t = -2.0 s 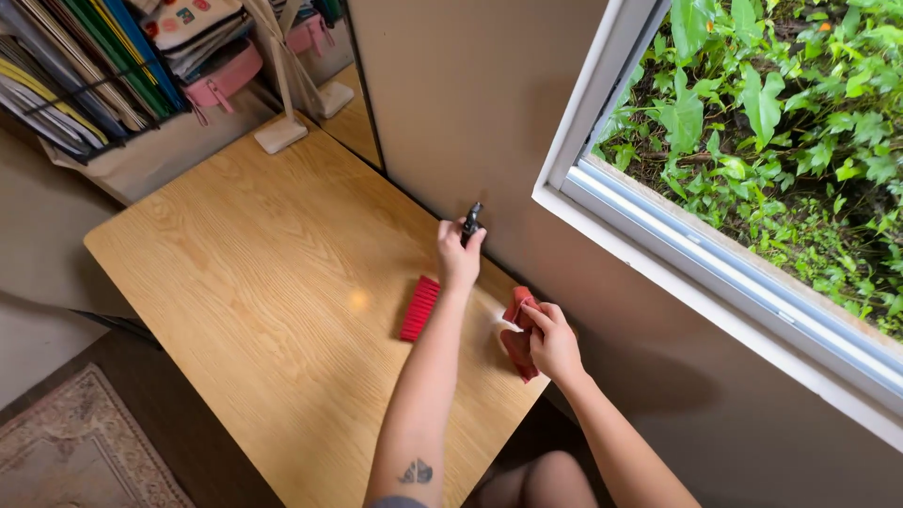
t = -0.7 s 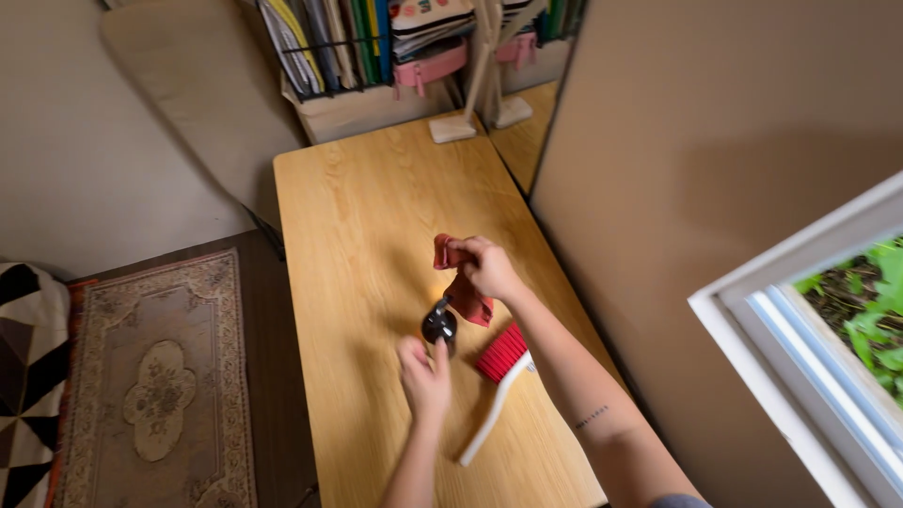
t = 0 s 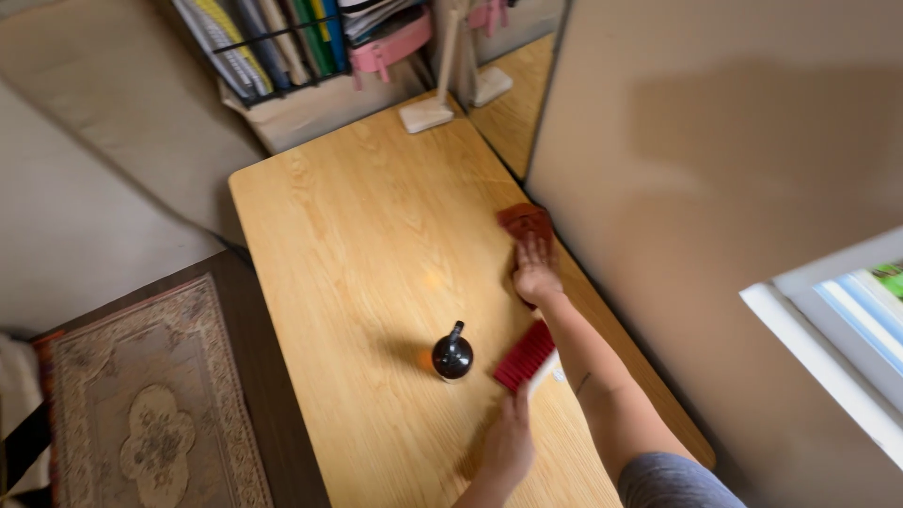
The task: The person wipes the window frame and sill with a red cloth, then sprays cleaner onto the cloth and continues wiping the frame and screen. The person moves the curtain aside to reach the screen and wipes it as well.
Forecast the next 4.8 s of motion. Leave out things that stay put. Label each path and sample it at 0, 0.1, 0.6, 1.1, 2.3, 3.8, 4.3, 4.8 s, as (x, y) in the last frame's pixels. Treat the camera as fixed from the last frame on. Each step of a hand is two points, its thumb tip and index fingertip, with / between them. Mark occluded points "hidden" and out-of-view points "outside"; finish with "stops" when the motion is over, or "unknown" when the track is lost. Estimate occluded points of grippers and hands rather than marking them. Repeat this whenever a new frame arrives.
red cloth: (526, 230) (555, 238) (693, 449) (484, 414) (568, 411) (703, 495) (759, 398) (712, 286)
white brush with red bristles: (526, 364) (528, 359) (527, 377) (511, 440) (542, 393) stops
small silver coin: (559, 374) (559, 374) (559, 374) (559, 374) hidden hidden (603, 371) (589, 376)
left hand: (522, 430)/(519, 380) (517, 426)/(513, 377) (514, 411)/(497, 364) (477, 436)/(457, 381) (549, 358)/(556, 345) (597, 384)/(596, 373) (595, 377)/(594, 368) (581, 377)/(578, 373)
right hand: (519, 272)/(520, 243) (550, 283)/(556, 252) (689, 447)/(707, 426) (482, 442)/(476, 432) (554, 452)/(546, 438) outside/(701, 492) (776, 408)/(761, 384) (686, 298)/(703, 261)

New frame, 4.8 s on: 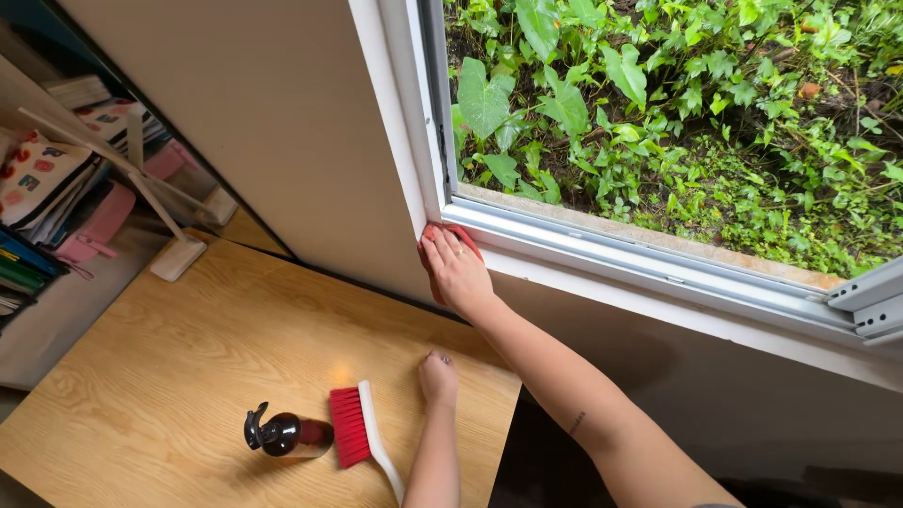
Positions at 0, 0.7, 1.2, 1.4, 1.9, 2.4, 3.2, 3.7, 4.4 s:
red cloth: (447, 248) (568, 296) (546, 302) (487, 252) (495, 251) (725, 304) (779, 334) (755, 359) (724, 367)
small silver coin: (444, 358) hidden hidden hidden hidden (435, 244) stops
white-framed sliding glass pane: (875, 294) (875, 294) (875, 294) (875, 294) (875, 294) (875, 294) outside outside outside
left hand: (447, 361)/(443, 360) (441, 322)/(439, 317) (416, 259)/(421, 244) (424, 269)/(430, 243) (428, 275)/(432, 238) (620, 296)/(644, 267) (821, 238)/(799, 206) (805, 229)/(787, 220) (678, 194)/(666, 191)
right hand: (440, 267)/(429, 237) (576, 305)/(558, 279) (551, 285)/(538, 273) (486, 227)/(482, 214) (481, 250)/(481, 236) (696, 310)/(692, 301) (796, 374)/(786, 368) (777, 331)/(794, 294) (746, 317)/(740, 309)

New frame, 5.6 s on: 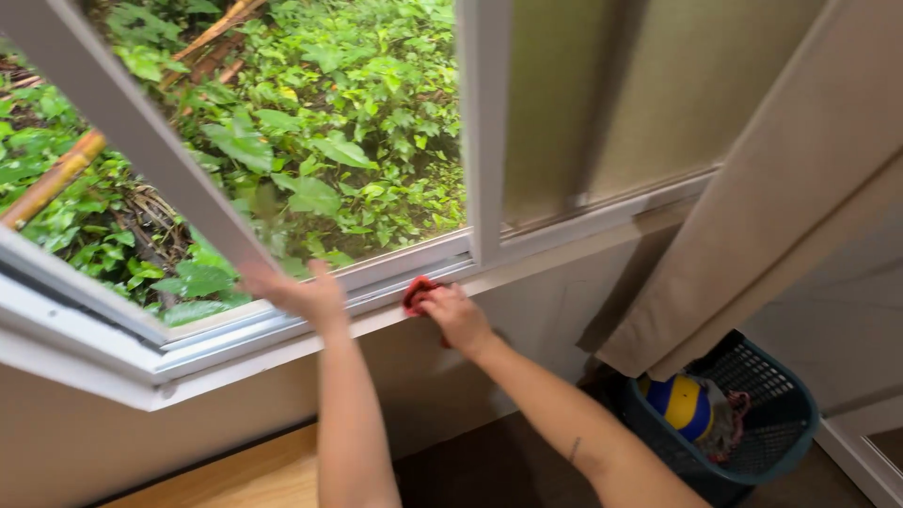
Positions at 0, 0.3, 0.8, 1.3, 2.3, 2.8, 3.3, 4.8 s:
red cloth: (422, 298) (519, 263) (472, 277) (488, 304) (716, 290) (801, 260) (692, 277) (476, 339)
beige curtain: (776, 212) (776, 212) (776, 212) (776, 212) (776, 212) (898, 116) outside (268, 234)
framed mesh window screen: (628, 106) (628, 106) (653, 81) (666, 54) stops
white-framed sliding glass pane: (325, 148) (289, 141) (344, 105) (395, 103) (401, 80) (404, 40) (468, 26) (468, 26)
left hand: (315, 264)/(243, 271) (289, 278)/(224, 286) (360, 260)/(308, 252) (410, 239)/(382, 227) (432, 243)/(387, 228) (465, 226)/(413, 208) (765, 228)/(761, 156) (330, 342)/(295, 312)
right hand: (438, 321)/(425, 304) (536, 279)/(524, 264) (494, 252)/(483, 221) (505, 271)/(481, 262) (756, 262)/(765, 231) (821, 192)/(893, 169) (678, 215)/(689, 183) (469, 306)/(457, 292)

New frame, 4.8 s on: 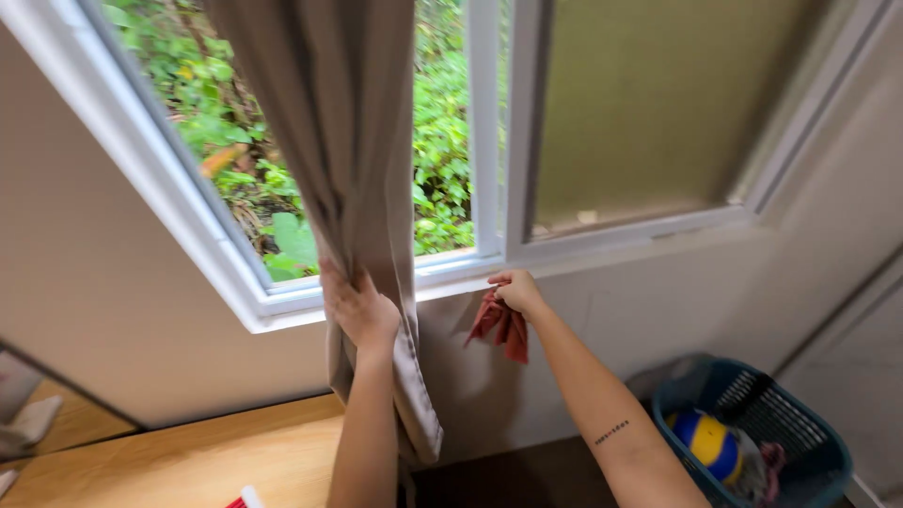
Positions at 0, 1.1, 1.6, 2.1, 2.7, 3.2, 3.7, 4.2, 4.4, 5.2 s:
red cloth: (499, 325) (664, 245) (520, 246) (279, 156) (378, 176) (554, 200) (714, 261) (714, 260) (713, 254) (735, 262)
beige curtain: (353, 183) (388, 229) (292, 202) (149, 128) (270, 45) (513, 293) stops
framed mesh window screen: (663, 113) (663, 113) (663, 113) (663, 113) (663, 113) (663, 113) (663, 113) (585, 70) (578, 70) (568, 64)
white-framed sliding glass pane: (484, 127) (484, 127) (484, 127) (484, 127) (484, 127) (653, 106) (793, 88) (791, 84) (797, 89) (768, 73)
left hand: (377, 293)/(356, 260) (529, 217)/(489, 207) (402, 194)/(384, 157) (72, 90)/(46, 68) (330, 151)/(327, 109) (494, 167)/(484, 116) (559, 246)/(535, 214) (534, 253)/(498, 239) (520, 258)/(485, 243) (695, 249)/(703, 209)
right hand: (497, 294)/(487, 280) (672, 230)/(657, 218) (522, 215)/(499, 188) (282, 109)/(238, 19) (386, 122)/(369, 48) (567, 149)/(550, 125) (727, 210)/(749, 190) (733, 219)/(738, 201) (745, 214)/(763, 192) (754, 220)/(748, 205)

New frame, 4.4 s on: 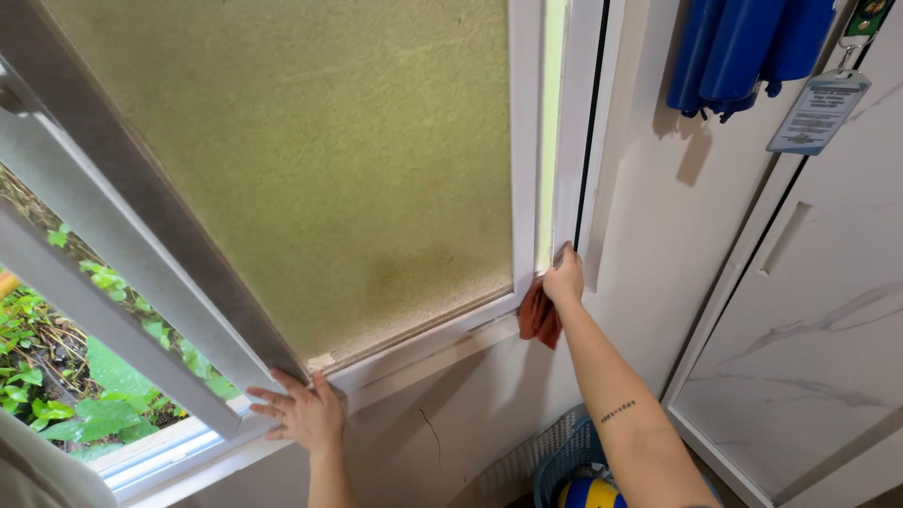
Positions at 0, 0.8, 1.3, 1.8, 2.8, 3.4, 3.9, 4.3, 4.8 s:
red cloth: (539, 313) (560, 318) (555, 324) (539, 321) (535, 317) (460, 358) (559, 316) (543, 327) (539, 323)
framed mesh window screen: (317, 169) (285, 173) (255, 162) (239, 144) (219, 271) (195, 307) (229, 307) (211, 297) (175, 318)
white-framed sliding glass pane: (571, 141) (547, 126) (531, 105) (514, 88) (460, 186) (437, 220) stops
left hand: (319, 376)/(270, 370) (485, 339)/(479, 298) (515, 301)/(520, 267) (516, 294)/(515, 266) (456, 316)/(452, 305) (421, 351)/(416, 341) (405, 355)/(405, 341) (401, 353)/(400, 340) (366, 368)/(365, 358)
right hand: (557, 268)/(570, 243) (567, 272)/(560, 256) (556, 276)/(544, 257) (535, 270)/(523, 256) (540, 279)/(534, 268) (474, 348)/(453, 340) (561, 340)/(549, 325) (528, 343)/(531, 343) (543, 306)/(538, 295)

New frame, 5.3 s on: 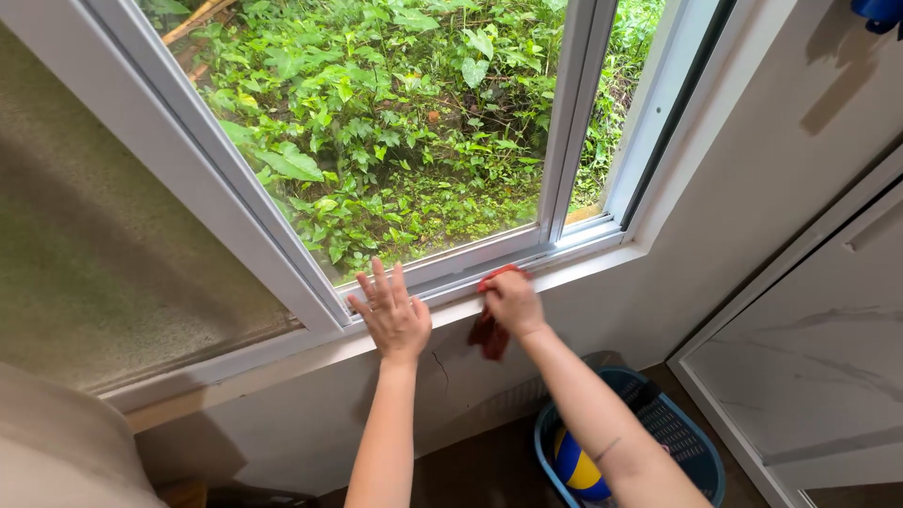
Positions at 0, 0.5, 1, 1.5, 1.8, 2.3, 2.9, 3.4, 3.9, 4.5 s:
red cloth: (492, 316) (511, 291) (552, 293) (533, 190) (509, 264) (517, 245) (536, 32) (501, 219) (483, 57) (492, 261)
white-framed sliding glass pane: (388, 141) (388, 141) (368, 136) (361, 114) stops
left hand: (407, 296)/(387, 266) (463, 298)/(463, 261) (456, 300)/(453, 265) (452, 291)/(436, 266) (451, 291)/(435, 270) (451, 289)/(434, 266) (447, 295)/(431, 272) stops
right hand: (493, 286)/(491, 284) (501, 294)/(498, 292) (538, 260)/(545, 231) (531, 177)/(527, 170) (500, 274)/(496, 261) (502, 266)/(496, 253) outside (502, 223)/(478, 205) outside (488, 275)/(482, 268)

